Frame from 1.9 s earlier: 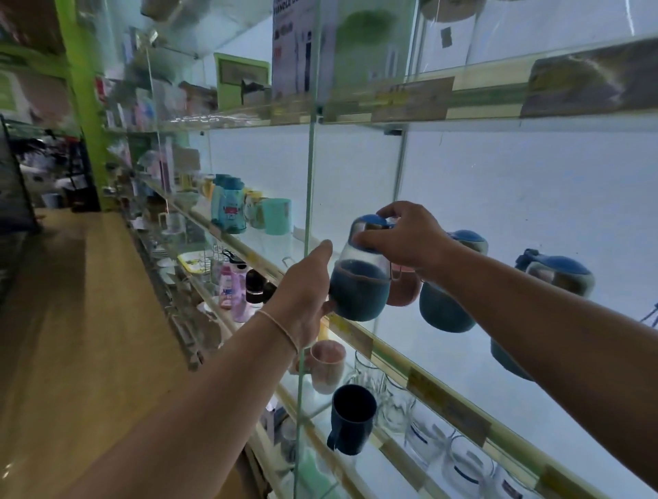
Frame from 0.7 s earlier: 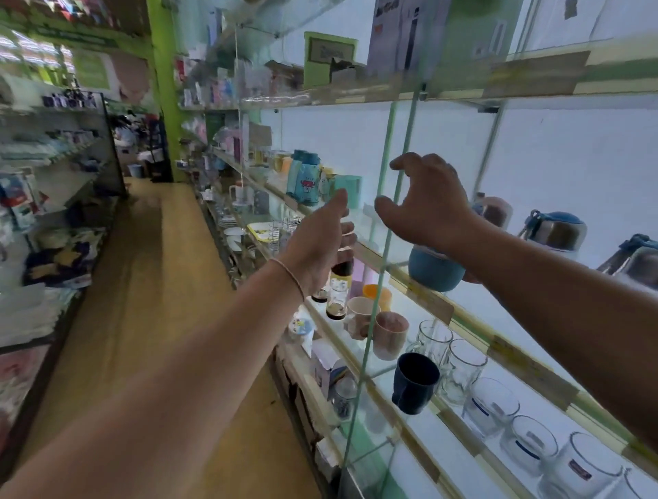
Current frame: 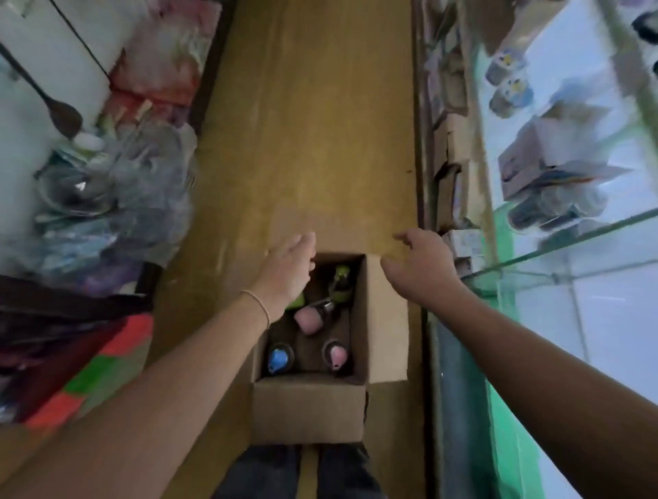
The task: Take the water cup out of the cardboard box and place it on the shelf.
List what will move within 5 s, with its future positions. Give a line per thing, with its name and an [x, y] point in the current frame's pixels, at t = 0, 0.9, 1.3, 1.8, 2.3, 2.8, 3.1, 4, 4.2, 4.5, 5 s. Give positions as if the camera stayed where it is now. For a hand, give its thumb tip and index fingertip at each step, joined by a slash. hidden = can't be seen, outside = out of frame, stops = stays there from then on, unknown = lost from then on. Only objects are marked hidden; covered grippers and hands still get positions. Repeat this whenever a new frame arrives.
glass bottle with pink sleeve and lid: [335, 355] [329, 350] [328, 338] [351, 267] hidden hidden hidden hidden hidden hidden hidden
left hand: [311, 234]/[321, 248] [310, 328]/[313, 334] [314, 315]/[318, 320] [314, 246]/[320, 258] outside unknown
right hand: [383, 256]/[395, 237] [324, 361]/[343, 345] [324, 347]/[342, 329] [348, 272]/[380, 242] unknown

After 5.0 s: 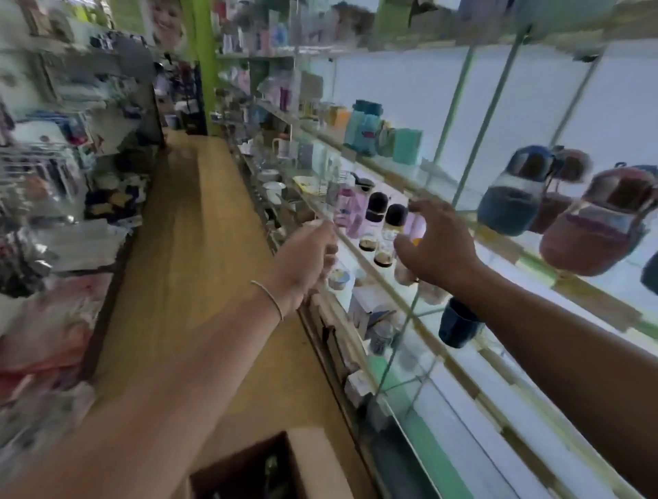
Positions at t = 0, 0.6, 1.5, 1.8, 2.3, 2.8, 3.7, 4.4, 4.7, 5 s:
glass bottle with blue sleeve and lid: outside outside outside outside outside [299, 403] [537, 237] outside outside outside
left hand: [330, 223]/[342, 244] outside outside outside [208, 494]/outside [255, 394]/[273, 406] [487, 219]/[498, 248] outside outside outside
right hand: [400, 238]/[410, 209] [250, 487]/[253, 466] outside outside outside/[252, 478] [292, 394]/[308, 367] [574, 180]/[574, 192] outside outside outside

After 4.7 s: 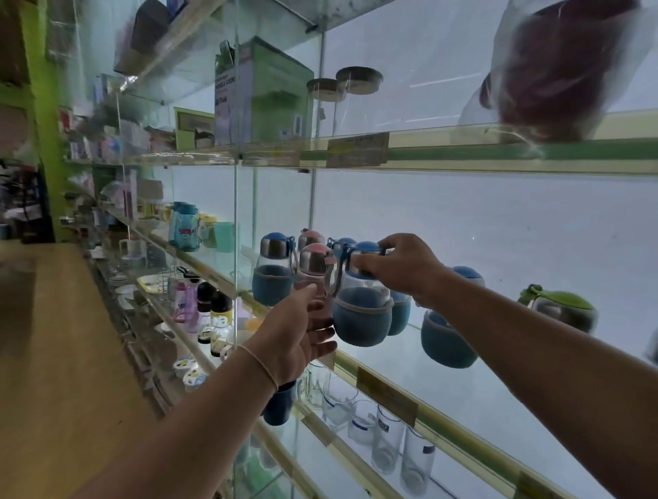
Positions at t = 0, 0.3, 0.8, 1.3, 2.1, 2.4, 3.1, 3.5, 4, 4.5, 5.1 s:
glass bottle with blue sleeve and lid: [362, 295] [364, 305] stops
left hand: [320, 290]/[337, 309] [322, 297]/[341, 310] [324, 298]/[339, 313] [311, 290]/[327, 307] [127, 301]/[152, 319] [15, 384]/[22, 400] outside outside outside outside outside
right hand: [354, 255]/[368, 264] [355, 268]/[367, 272] [358, 272]/[368, 276] [352, 269]/[371, 238] [188, 299]/[210, 265] [105, 365]/[135, 336] outside outside outside outside outside

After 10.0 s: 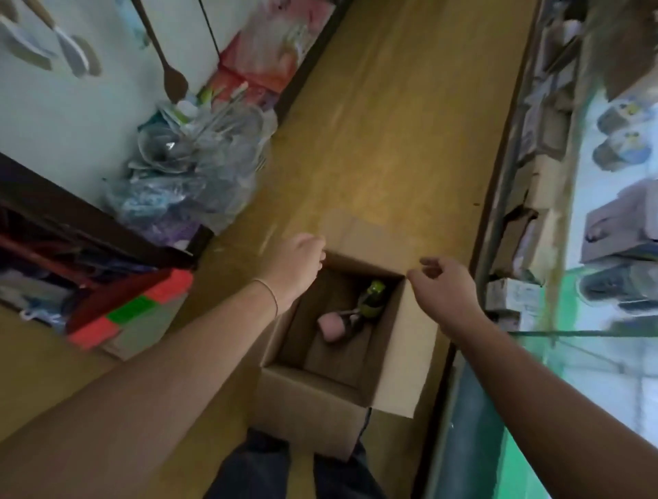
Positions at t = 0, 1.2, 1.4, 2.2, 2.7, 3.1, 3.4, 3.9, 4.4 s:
glass bottle with green sleeve and lid: [372, 299] [364, 303] [364, 302] [364, 301] [365, 300] [379, 280] [504, 273] hidden hidden
left hand: [323, 240]/[328, 252] [333, 285]/[333, 287] [336, 288]/[336, 290] [338, 298]/[339, 300] [334, 277]/[340, 288] [348, 256]/[364, 267] [436, 213]/[441, 252] unknown
right hand: [411, 267]/[423, 257] [363, 291]/[379, 281] [363, 299]/[376, 284] [363, 308]/[372, 291] [364, 309]/[377, 277] [380, 297]/[412, 239] [530, 293]/outside unknown

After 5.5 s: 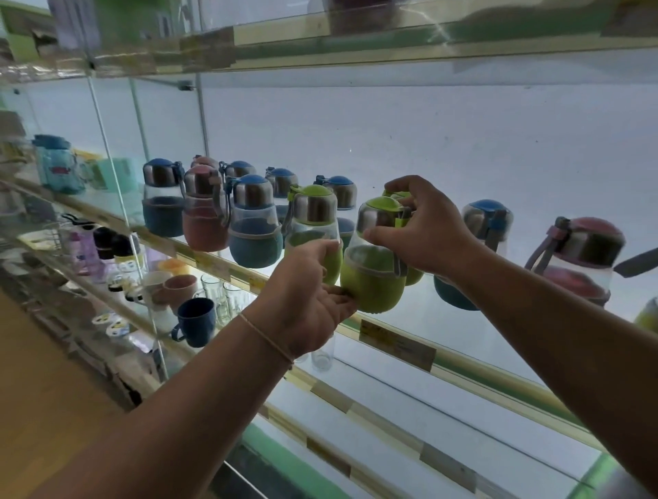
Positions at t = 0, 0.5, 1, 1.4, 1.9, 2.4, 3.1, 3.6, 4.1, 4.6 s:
left hand: [343, 250]/[342, 266] [295, 251]/[308, 272] [58, 271]/[93, 278] outside outside outside outside outside outside outside
right hand: [363, 227]/[386, 182] [340, 216]/[361, 165] [124, 250]/[136, 220] outside/[10, 365] outside outside outside outside outside outside

